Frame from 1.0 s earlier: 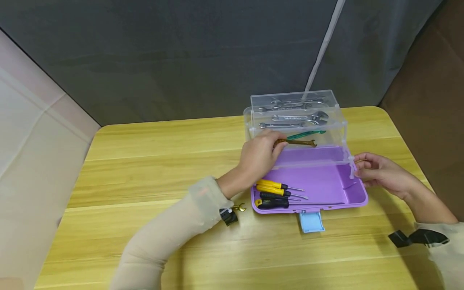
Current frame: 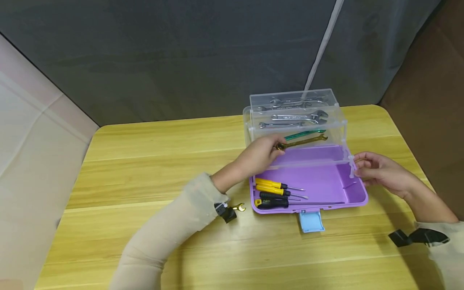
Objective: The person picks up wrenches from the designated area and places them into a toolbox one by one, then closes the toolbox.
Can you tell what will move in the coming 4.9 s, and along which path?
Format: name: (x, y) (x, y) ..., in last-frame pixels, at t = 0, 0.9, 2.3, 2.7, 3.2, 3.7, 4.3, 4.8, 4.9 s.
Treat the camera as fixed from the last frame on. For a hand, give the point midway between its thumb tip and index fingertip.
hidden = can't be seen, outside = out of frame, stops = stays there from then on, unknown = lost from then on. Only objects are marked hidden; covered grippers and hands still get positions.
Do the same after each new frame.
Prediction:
gold ratchet wrench: (235, 208) (235, 208) (235, 208) (235, 208) (235, 208) (214, 211) stops
left hand: (275, 147) (275, 147) (229, 169) (210, 180) (196, 193) (189, 209) (189, 212) (191, 205) (192, 204)

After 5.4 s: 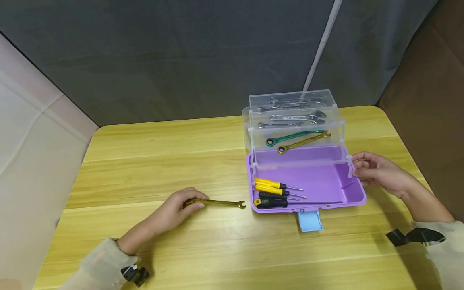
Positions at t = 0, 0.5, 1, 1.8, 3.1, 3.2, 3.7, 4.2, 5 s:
gold ratchet wrench: (215, 202) (213, 197) (210, 184) (245, 157) (291, 149) (292, 149) (295, 152) stops
left hand: (197, 202) (194, 197) (190, 184) (224, 159) (270, 148) (267, 148) (265, 156) stops

